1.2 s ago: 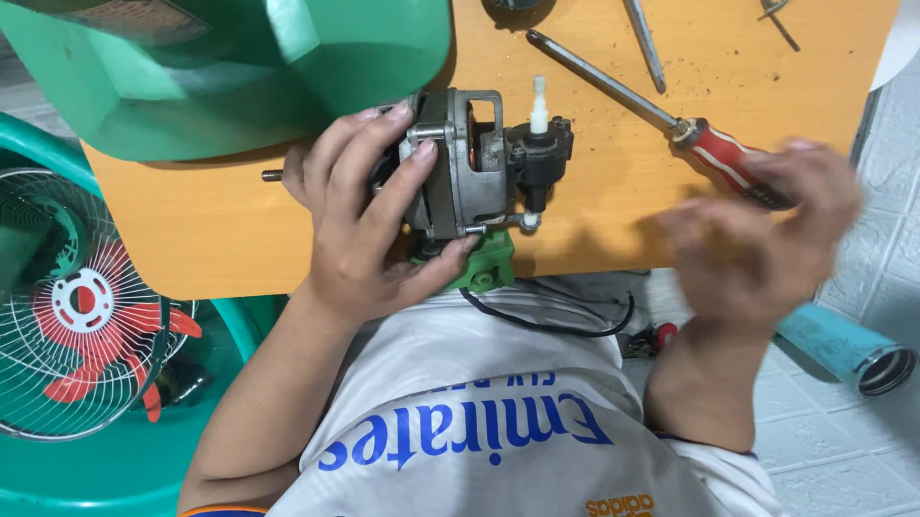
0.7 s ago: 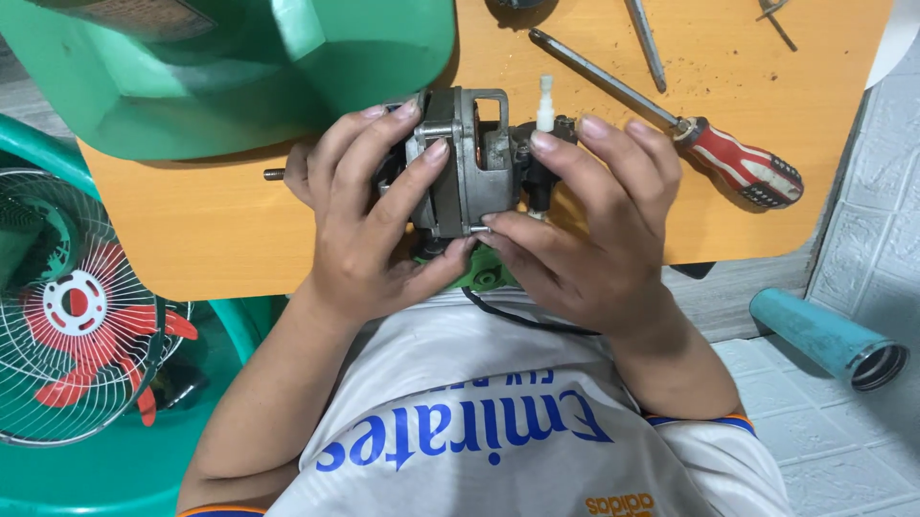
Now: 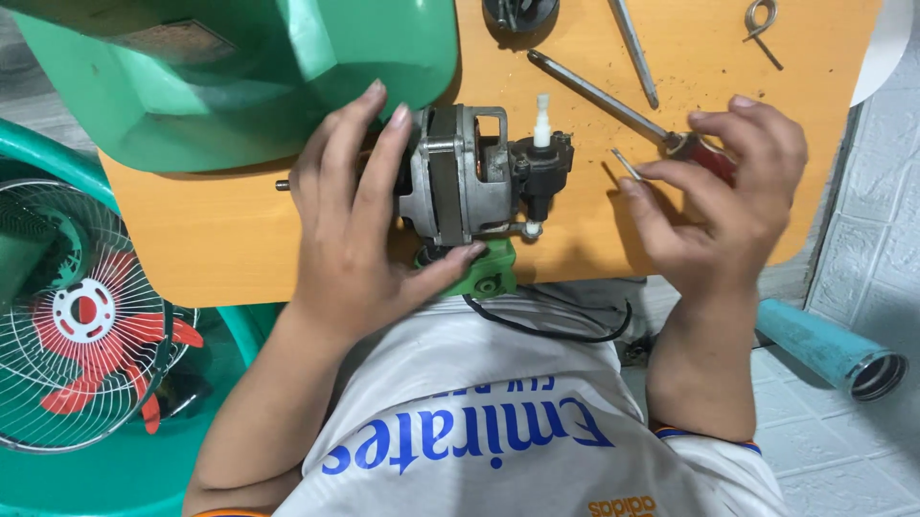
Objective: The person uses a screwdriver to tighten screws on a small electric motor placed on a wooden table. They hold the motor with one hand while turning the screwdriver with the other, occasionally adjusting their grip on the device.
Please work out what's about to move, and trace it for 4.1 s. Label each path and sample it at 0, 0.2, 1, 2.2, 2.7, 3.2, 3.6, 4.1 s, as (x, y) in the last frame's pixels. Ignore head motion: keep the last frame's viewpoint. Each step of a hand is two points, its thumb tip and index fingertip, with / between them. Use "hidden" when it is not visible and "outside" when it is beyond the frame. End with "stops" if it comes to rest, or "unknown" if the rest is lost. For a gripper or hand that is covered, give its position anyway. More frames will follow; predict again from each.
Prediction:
small electric fan motor with green bracket: (460, 178) (464, 175) (475, 206) (508, 310) (502, 295) (483, 243) stops
long thin metal screw: (625, 164) (599, 148) hidden (622, 108) stops
left hand: (484, 233)/(407, 116) (461, 237)/(447, 107) (474, 254)/(447, 161) (468, 348)/(477, 336) (484, 353)/(458, 285) (482, 318)/(424, 179) (457, 339)/(417, 174) (447, 332)/(428, 172)
right hand: (623, 172)/(648, 174) (598, 159)/(617, 157) (532, 267)/(603, 112) (521, 391)/(549, 256) (535, 384)/(575, 207) (559, 341)/(514, 194) (576, 358)/(518, 247) (550, 327)/(535, 270)

